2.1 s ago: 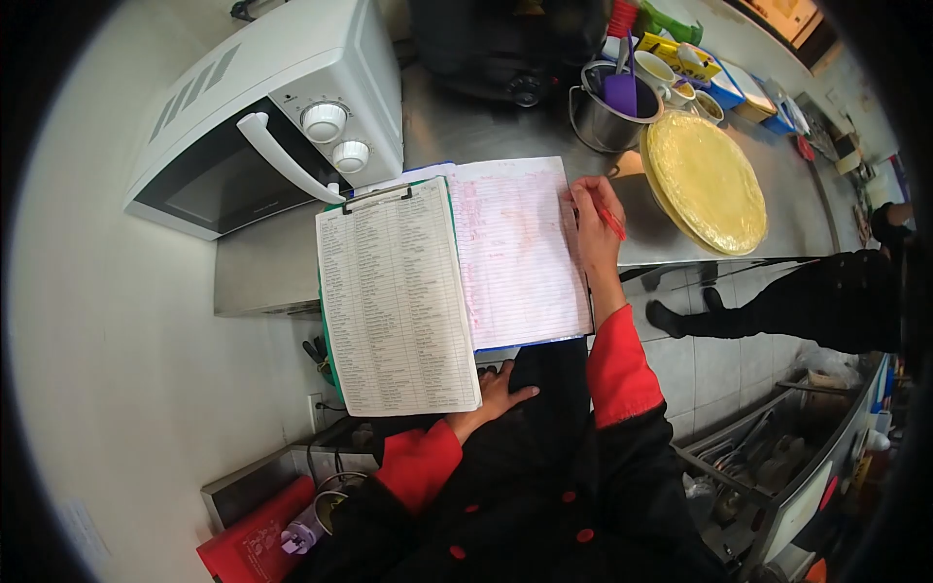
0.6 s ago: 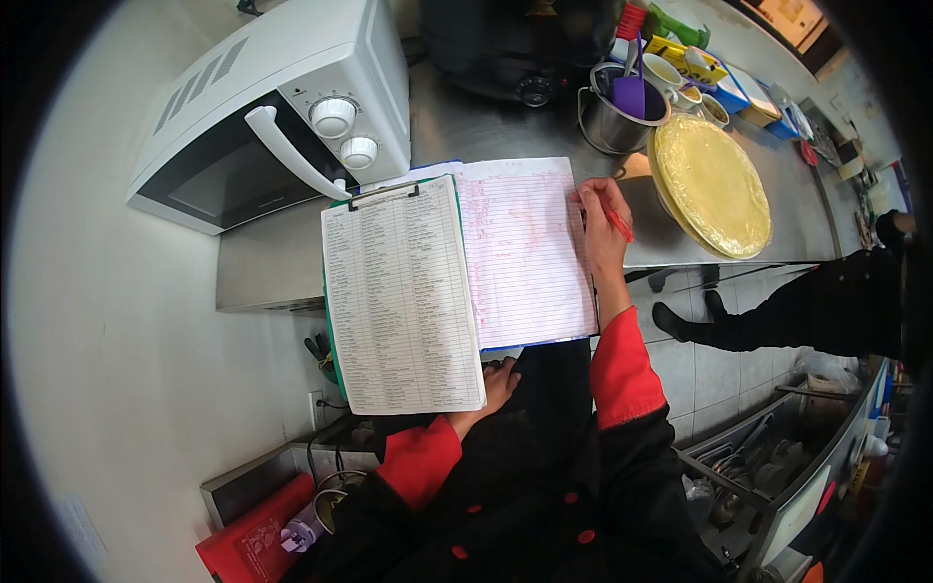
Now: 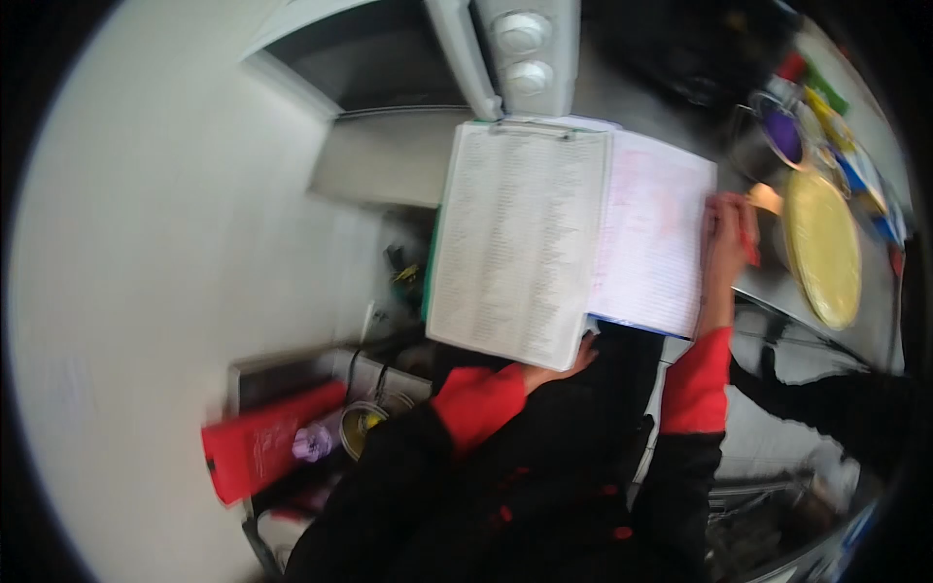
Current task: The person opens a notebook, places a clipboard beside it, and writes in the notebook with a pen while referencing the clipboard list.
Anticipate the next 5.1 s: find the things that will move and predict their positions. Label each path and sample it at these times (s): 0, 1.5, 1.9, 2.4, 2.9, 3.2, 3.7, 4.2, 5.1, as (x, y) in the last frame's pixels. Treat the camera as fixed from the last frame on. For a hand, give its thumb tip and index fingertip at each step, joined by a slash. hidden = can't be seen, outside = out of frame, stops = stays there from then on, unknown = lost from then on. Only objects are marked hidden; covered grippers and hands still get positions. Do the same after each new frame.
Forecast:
red pen: (749, 238) (744, 236) (731, 232) (739, 240) (739, 241) (739, 240) (739, 240) (730, 235) hidden

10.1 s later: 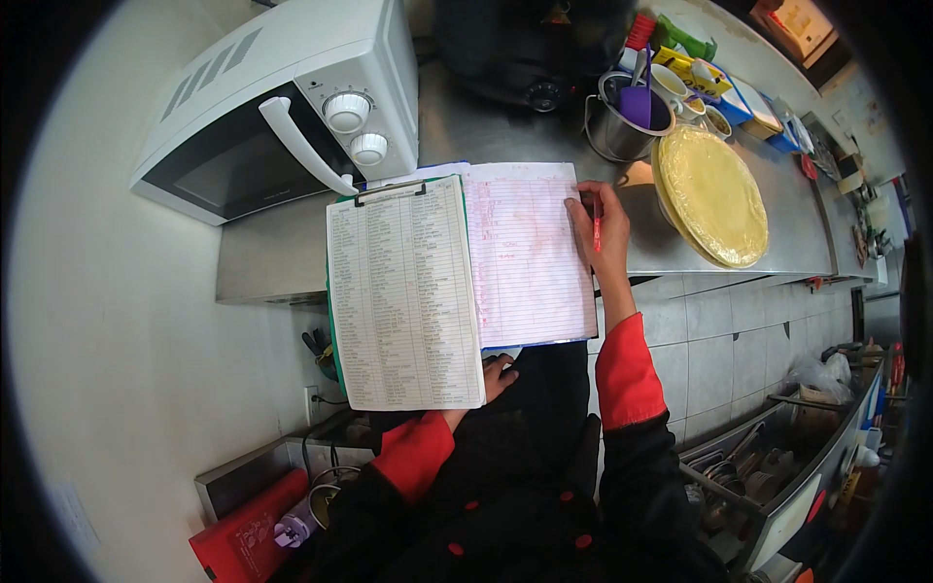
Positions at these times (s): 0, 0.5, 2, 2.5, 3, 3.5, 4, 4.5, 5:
left hand: (514, 373)/(505, 359) (516, 373)/(507, 360) (517, 373)/(509, 357) (516, 373)/(507, 357) (519, 374)/(509, 359) (501, 359)/(510, 352) (507, 363)/(509, 354) (530, 398)/(528, 378) (327, 307)/(316, 296)

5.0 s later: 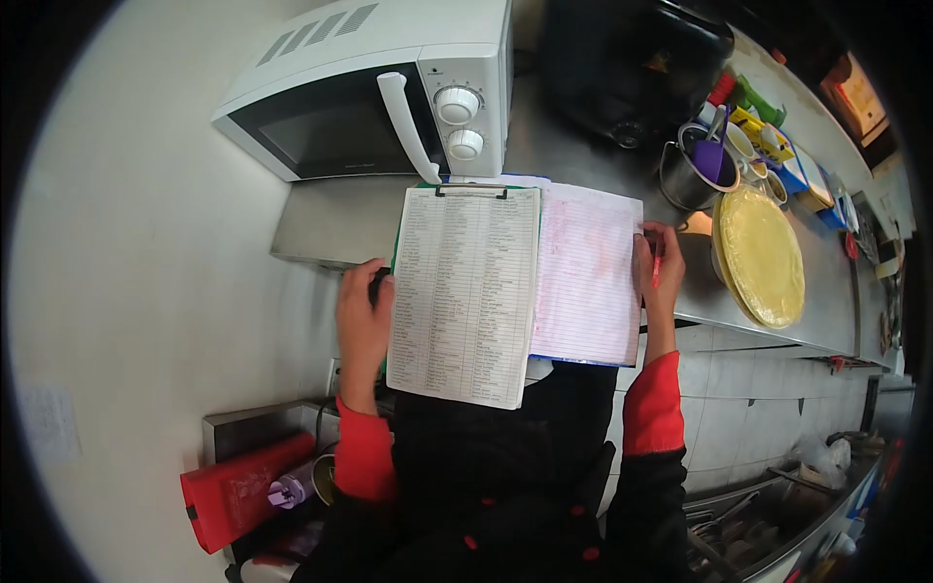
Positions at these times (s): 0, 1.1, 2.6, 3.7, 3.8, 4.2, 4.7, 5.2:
red pen: (656, 265) (656, 265) (655, 267) (662, 276) (661, 269) (629, 260) (629, 257) (647, 249)
green clipboard with printed list: (464, 294) (528, 303) stops
left hand: (394, 282)/(384, 269) (484, 281)/(464, 247) (588, 293)/(583, 258) (588, 300)/(585, 259) (588, 299)/(585, 259) (587, 300)/(585, 264) (499, 245)/(476, 206) (526, 244)/(517, 204)
right hand: (641, 238)/(647, 227) (640, 239)/(646, 228) (639, 238)/(647, 228) (630, 228)/(633, 226) (622, 219)/(624, 220) (611, 217)/(606, 221) (605, 216)/(601, 223) (600, 204)/(607, 218)

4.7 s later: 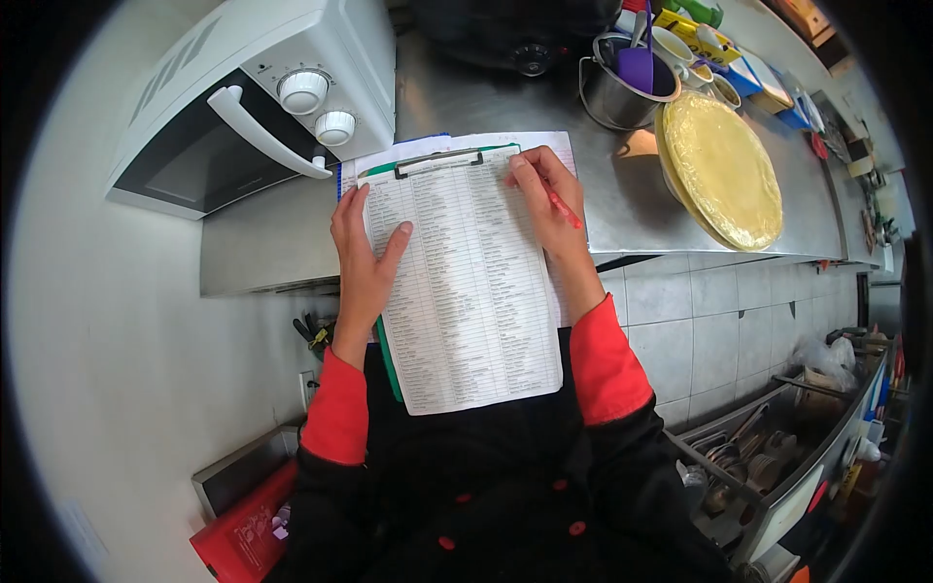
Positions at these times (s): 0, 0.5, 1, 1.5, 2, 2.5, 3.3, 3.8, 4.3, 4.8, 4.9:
red pen: (558, 201) (578, 186) (582, 158) (567, 154) (565, 158) (563, 158) (575, 155) (581, 161) (584, 160) (578, 160) (577, 160)
left hand: (403, 225)/(368, 190) (429, 218)/(408, 176) (501, 169)/(496, 143) stops
right hand: (518, 161)/(516, 169) (509, 148)/(523, 162) (514, 149)/(533, 168) (516, 154)/(537, 170) (516, 158)/(538, 172) (514, 158)/(535, 171) (521, 154)/(541, 169) (514, 141)/(535, 159) (519, 138)/(539, 158) (516, 141)/(538, 161) (514, 142)/(536, 163)

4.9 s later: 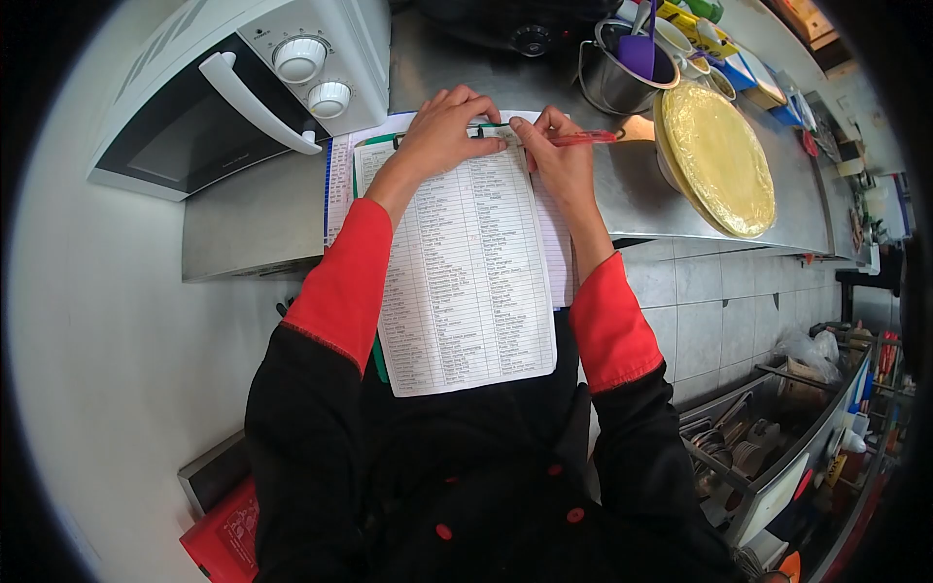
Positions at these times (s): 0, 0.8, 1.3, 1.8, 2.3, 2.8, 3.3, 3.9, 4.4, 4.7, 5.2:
red pen: (576, 140) (571, 137) (577, 139) (574, 138) (599, 140) (605, 143) (602, 142) (600, 141) stops
green clipboard with printed list: (458, 259) (458, 258) (457, 258) (459, 258) (459, 259) (457, 260) (459, 258) (436, 307) (432, 309) (434, 300) (435, 287)
left hand: (499, 148)/(492, 123) (498, 147)/(493, 122) (499, 147)/(503, 126) (499, 149)/(502, 126) (501, 150)/(506, 132) (502, 149)/(507, 126) (503, 148)/(504, 123) (477, 205)/(475, 177) (479, 206)/(473, 174) (476, 192)/(471, 164) (484, 181)/(489, 150)
right hand: (513, 120)/(535, 142) (510, 122)/(530, 144) (512, 117)/(531, 140) (512, 120)/(532, 143) (541, 109)/(555, 135) (555, 105)/(565, 133) (549, 105)/(560, 134) (547, 104)/(559, 133) stops

